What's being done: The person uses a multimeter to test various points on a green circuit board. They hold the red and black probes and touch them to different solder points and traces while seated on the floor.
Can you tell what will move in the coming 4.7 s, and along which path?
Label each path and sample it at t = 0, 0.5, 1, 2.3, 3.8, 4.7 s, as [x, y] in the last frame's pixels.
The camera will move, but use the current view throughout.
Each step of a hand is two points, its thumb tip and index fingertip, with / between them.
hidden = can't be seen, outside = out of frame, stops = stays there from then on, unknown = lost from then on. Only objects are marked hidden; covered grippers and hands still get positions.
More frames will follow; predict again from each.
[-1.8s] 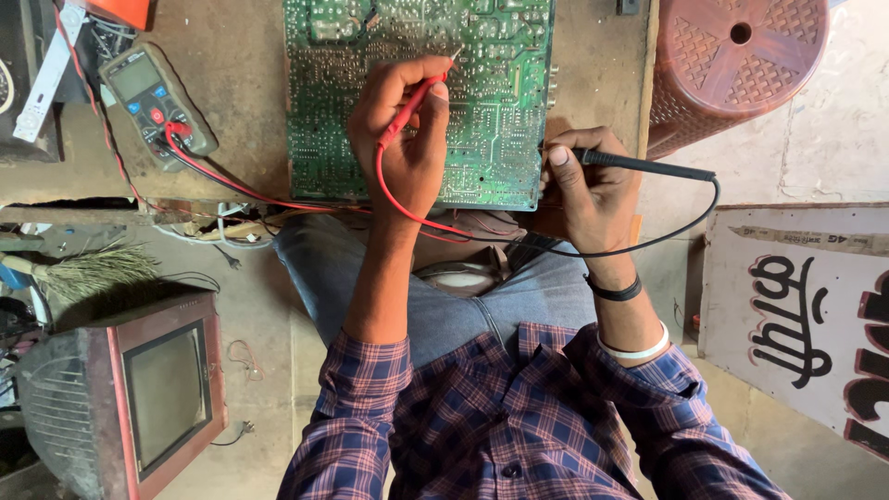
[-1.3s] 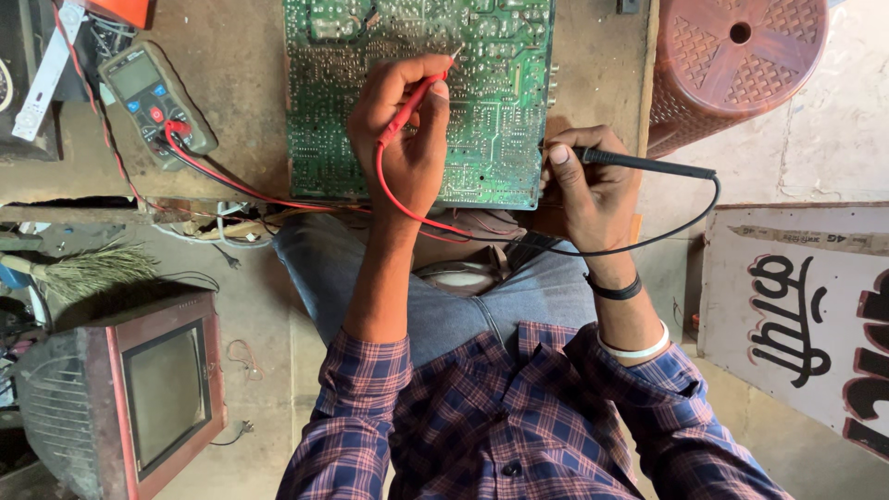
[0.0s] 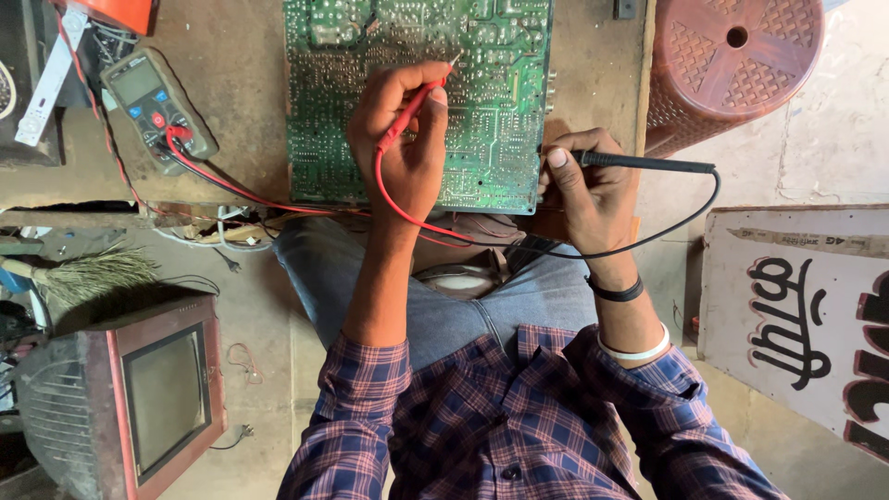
black multimeter probe: [632, 162] [643, 159] [639, 130] [643, 120] [652, 131] [649, 92]
right hand: [554, 151]/[554, 153] [568, 153]/[563, 159] [560, 133]/[555, 142] [562, 115]/[563, 123] [561, 133]/[562, 147] [562, 111]/[565, 126]

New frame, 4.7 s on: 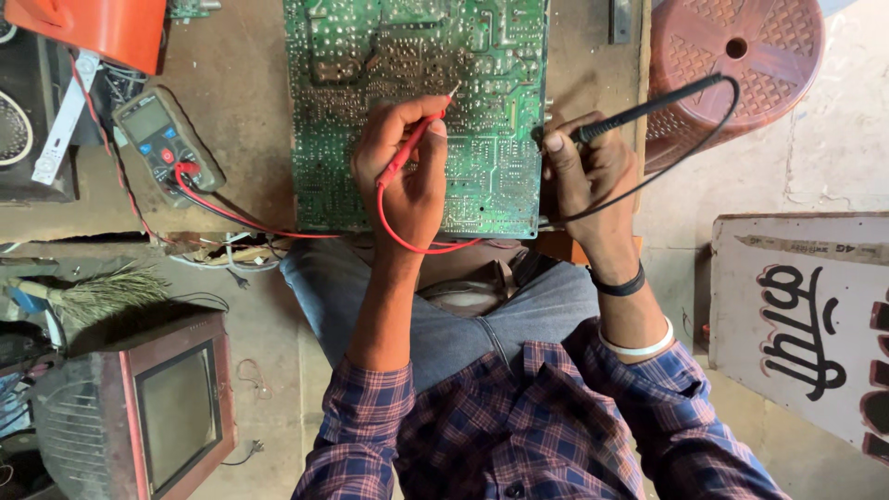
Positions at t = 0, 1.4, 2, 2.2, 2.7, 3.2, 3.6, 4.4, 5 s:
black multimeter probe: [636, 112] [631, 130] stops
right hand: [552, 132]/[557, 146] [546, 149]/[553, 158] stops

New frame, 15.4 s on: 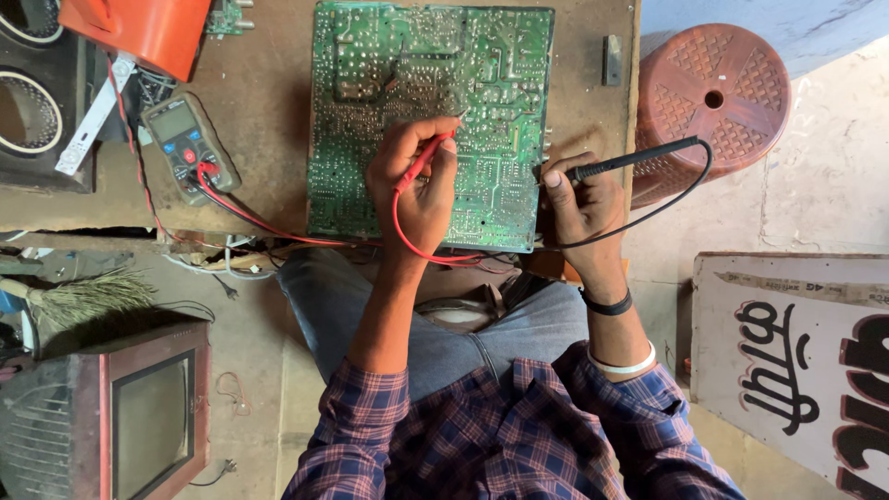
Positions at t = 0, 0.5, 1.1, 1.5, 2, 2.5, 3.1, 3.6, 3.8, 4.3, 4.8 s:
left hand: [448, 139]/[452, 123] [448, 141]/[454, 125] [465, 137]/[462, 122] [469, 134]/[466, 120] [466, 140]/[467, 125] [459, 139]/[461, 124] [455, 141]/[460, 126] stops

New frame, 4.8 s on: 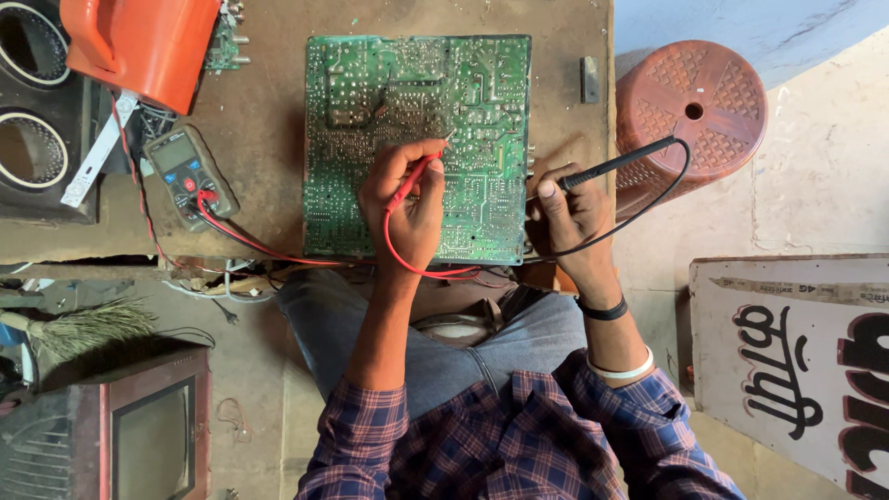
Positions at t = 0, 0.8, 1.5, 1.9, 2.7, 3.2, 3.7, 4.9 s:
red multimeter probe: [411, 181] [412, 180] [411, 180] [410, 181] [411, 182] [412, 175] [410, 176] [462, 200]
black multimeter probe: [608, 165] [611, 175] [610, 176] [609, 176] [612, 178] [596, 173] [595, 170] [608, 231]
left hand: [434, 159]/[437, 144] [435, 159]/[438, 146] [435, 160]/[438, 146] [434, 159]/[437, 147] [436, 161]/[438, 148] [442, 157]/[440, 141] [443, 156]/[440, 141] [490, 216]/[502, 185]
right hand: [543, 180]/[542, 192] [543, 182]/[539, 192] [541, 183]/[540, 193] [540, 182]/[540, 193] [540, 184]/[537, 192] [542, 185]/[539, 192] [542, 189]/[537, 193] [595, 186]/[526, 195]

